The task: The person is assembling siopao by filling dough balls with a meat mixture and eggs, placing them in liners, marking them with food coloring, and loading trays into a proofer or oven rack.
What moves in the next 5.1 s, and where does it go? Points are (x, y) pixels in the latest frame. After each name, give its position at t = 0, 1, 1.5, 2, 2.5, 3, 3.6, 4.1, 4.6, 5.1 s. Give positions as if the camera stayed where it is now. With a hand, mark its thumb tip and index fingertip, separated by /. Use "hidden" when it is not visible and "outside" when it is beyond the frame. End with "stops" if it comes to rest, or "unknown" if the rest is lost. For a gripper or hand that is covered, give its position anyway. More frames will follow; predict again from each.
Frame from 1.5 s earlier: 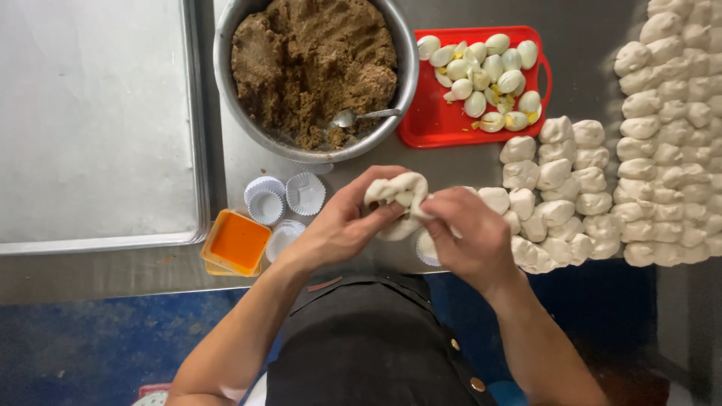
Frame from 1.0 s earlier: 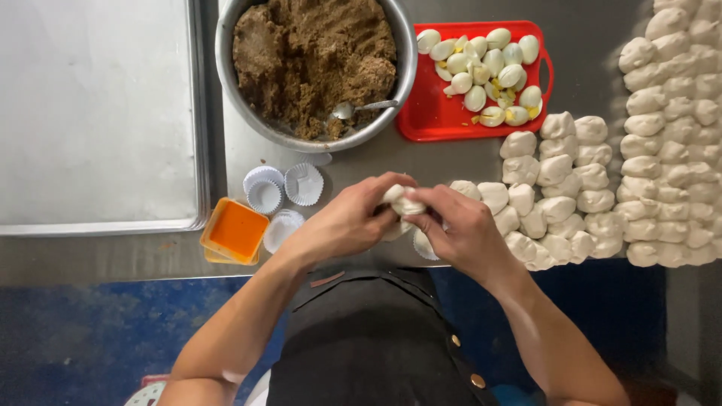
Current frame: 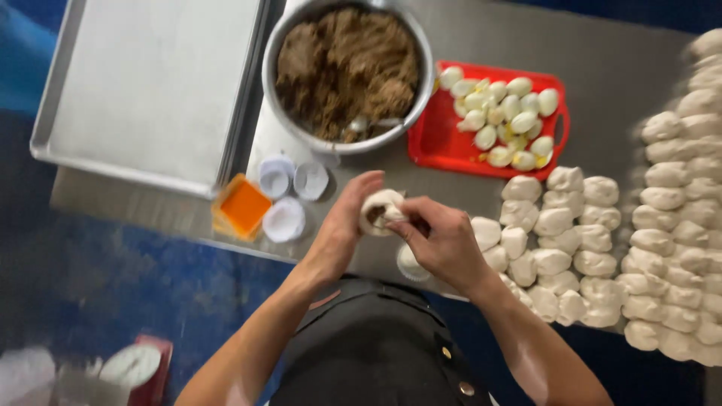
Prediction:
filled white bun: (382, 212) (269, 167) (273, 169) (300, 175) (343, 210) (358, 224) (316, 198) (408, 189) (435, 190) (435, 190)
white dough ball: (484, 232) (484, 232) (484, 232) (484, 232) (484, 232) (484, 232) (484, 232) (484, 232) (454, 240) (373, 209)
white paper liner: (310, 179) (310, 179) (310, 179) (310, 179) (310, 179) (310, 179) (357, 187) (395, 194) (433, 191) (433, 191)
left hand: (360, 191)/(387, 183) (194, 145)/(252, 134) (199, 135)/(257, 125) (245, 156)/(292, 148) (313, 191)/(345, 188) (293, 201)/(308, 190) (284, 192)/(294, 185) (300, 176)/(325, 187) (301, 187)/(310, 180) (327, 143)/(386, 147)
right hand: (390, 227)/(398, 206) (263, 170)/(263, 158) (272, 175)/(276, 165) (298, 175)/(302, 167) (342, 216)/(344, 211) (339, 231)/(350, 205) (315, 205)/(310, 183) (388, 190)/(414, 172) (447, 227)/(452, 220) (356, 180)/(353, 173)

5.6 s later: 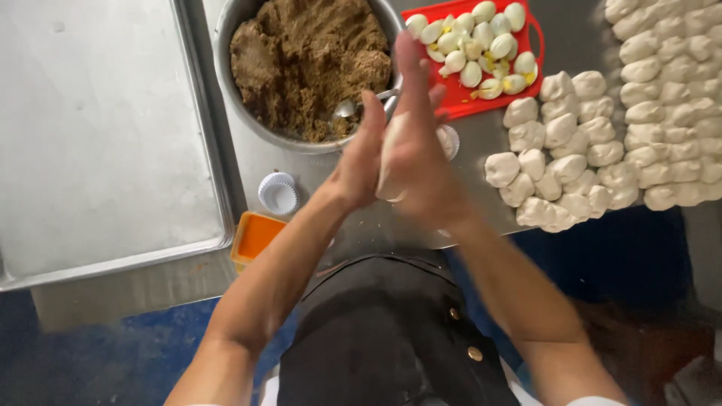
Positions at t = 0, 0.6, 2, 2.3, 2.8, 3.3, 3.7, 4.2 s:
white dough ball: (391, 158) (379, 188) (381, 187) (359, 199) (308, 189) (286, 165) (291, 162) (265, 119)
flat piece of dough: hidden (425, 167) (457, 184) stops
metal spoon: (359, 104) (359, 104) (359, 104) (359, 104) (353, 112) (323, 117) (328, 119) (335, 111)
left hand: (360, 105)/(413, 88) (385, 200)/(389, 191) (371, 194)/(381, 177) (349, 193)/(362, 188) (308, 188)/(313, 176) (288, 166)/(289, 154) (287, 159)/(290, 148) (238, 112)/(262, 104)
right hand: (382, 157)/(430, 70) (449, 135)/(449, 134) (463, 178)/(465, 171) (375, 193)/(368, 161) (362, 105)/(381, 96) (327, 111)/(334, 115) (351, 122)/(344, 124) (360, 129)/(353, 118)

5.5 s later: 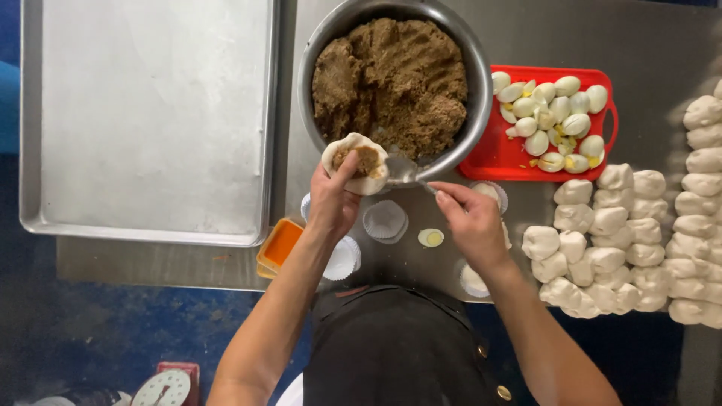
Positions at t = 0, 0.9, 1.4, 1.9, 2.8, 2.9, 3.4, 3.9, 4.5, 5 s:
white dough ball: (355, 164) (371, 221) (407, 248) (418, 252) (428, 239) (431, 235) (448, 258) (454, 266) (440, 243) (448, 245)
metal spoon: (413, 178) (443, 163) stops
boiled egg half: (431, 237) (426, 241) (431, 240) (422, 236) (415, 223) (422, 221) (433, 247) hidden hidden hidden
left hand: (351, 156)/(355, 141) (361, 205)/(372, 196) (414, 242)/(414, 238) (422, 248)/(428, 229) (433, 250)/(430, 210) (441, 252)/(429, 208) (452, 275)/(454, 231) (449, 285)/(471, 250) (435, 250)/(438, 209) (443, 249)/(451, 218)
right hand: (441, 195)/(431, 183) (433, 247)/(433, 226) (435, 247)/(437, 236) (439, 265)/(444, 252) (441, 282)/(459, 250) (451, 267)/(466, 246) (468, 279)/(479, 271) (462, 281)/(476, 260) (443, 262)/(455, 259) (445, 263)/(466, 224)

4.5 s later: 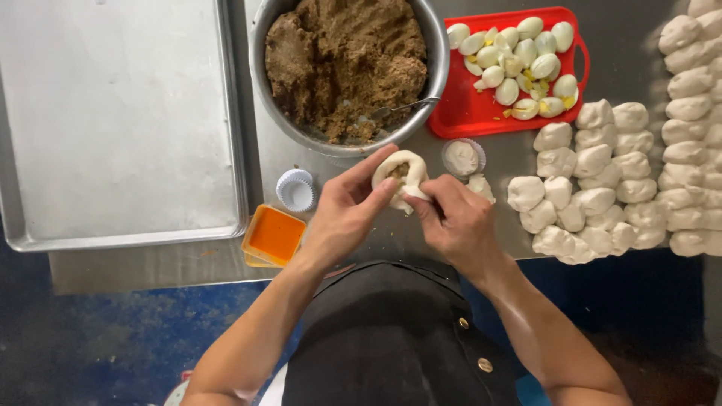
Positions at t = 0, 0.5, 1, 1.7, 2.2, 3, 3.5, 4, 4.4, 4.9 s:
white dough ball: (400, 180) (408, 180) (402, 177) (393, 193) (381, 178) (382, 191) (408, 220) (354, 177) (369, 181) (157, 185)
white paper liner: (355, 184) (355, 184) (355, 184) (355, 184) (355, 184) (355, 184) (355, 184) (355, 184) (352, 188) (149, 189)
left hand: (394, 186)/(396, 148) (401, 184)/(407, 152) (391, 178)/(382, 130) (368, 178)/(400, 165) (332, 151)/(371, 146) (354, 173)/(378, 156) (389, 204)/(411, 212) (315, 177)/(326, 171) (338, 163)/(365, 164) (99, 228)/(104, 206)
right hand: (406, 199)/(417, 194) (408, 200)/(424, 158) (400, 197)/(408, 165) (404, 206)/(408, 182) (407, 186)/(406, 178) (398, 201)/(399, 195) (403, 240)/(402, 200) (360, 188)/(344, 169) (368, 189)/(368, 164) (160, 201)/(153, 157)

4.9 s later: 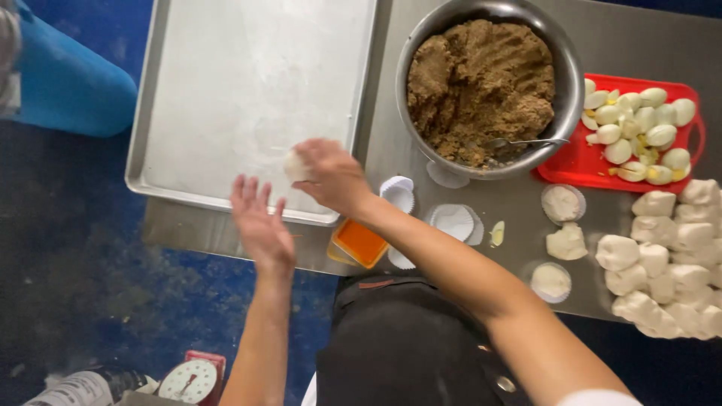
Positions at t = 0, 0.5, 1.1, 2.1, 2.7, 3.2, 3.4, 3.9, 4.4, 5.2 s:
filled white bun: (562, 203) (562, 203) (569, 194) (199, 161) (188, 180) stops
white bun in paper liner: (551, 281) (551, 281) (562, 281) (246, 167) (254, 181) (262, 192) stops
white dough ball: (299, 166) (347, 199) stops
flat piece of dough: (566, 241) (566, 241) (566, 241) (566, 241) (566, 241) (566, 241) (566, 241) (566, 241) (615, 263) (633, 273)
white paper liner: (564, 204) (564, 204) (572, 195) (206, 163) (202, 173) (198, 182) stops
white paper liner: (296, 168) (326, 188) stops
left hand: (242, 192)/(242, 173) (430, 199)/(450, 200) (584, 218)/(580, 198) (191, 154)/(193, 150) (158, 77)/(233, 119) (466, 213)/(498, 225) (539, 240)/(559, 232) (635, 266)/(634, 266) (649, 296)/(646, 296) (684, 366)/(686, 376)
right hand: (294, 181)/(304, 141) (527, 241)/(536, 234) (549, 282)/(567, 267) (271, 186)/(253, 155) (308, 217)/(314, 204) (682, 229)/(685, 215) (690, 307)/(690, 295) (619, 257)/(636, 250) (609, 261)/(620, 257) (636, 271)/(630, 260)

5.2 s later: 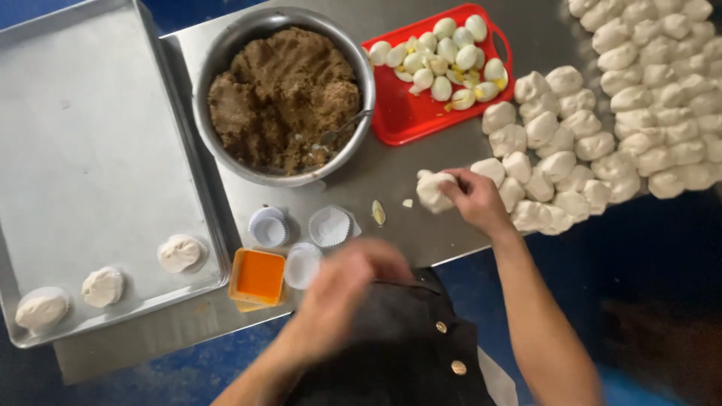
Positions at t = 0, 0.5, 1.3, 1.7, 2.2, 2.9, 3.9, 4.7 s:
flat piece of dough: (434, 189) hidden (13, 310) (113, 235) (190, 182) (168, 124) (165, 119) (247, 118)
metal spoon: (343, 127) (343, 127) (343, 127) (344, 120) (326, 138) (288, 158) (284, 146) (326, 129)
left hand: (364, 265)/(398, 270) (281, 185)/(335, 143) (265, 265)/(304, 237) (270, 233)/(284, 237) (258, 207)/(267, 200) (252, 161)/(274, 150) (274, 156)/(267, 143) (269, 161)/(276, 151)
right hand: (442, 185)/(440, 178) (357, 219)/(385, 139) (278, 273)/(280, 257) (348, 110)/(352, 99) (321, 134)/(328, 134) (311, 169)/(295, 156) (299, 169)/(292, 149) (392, 119)/(395, 110)

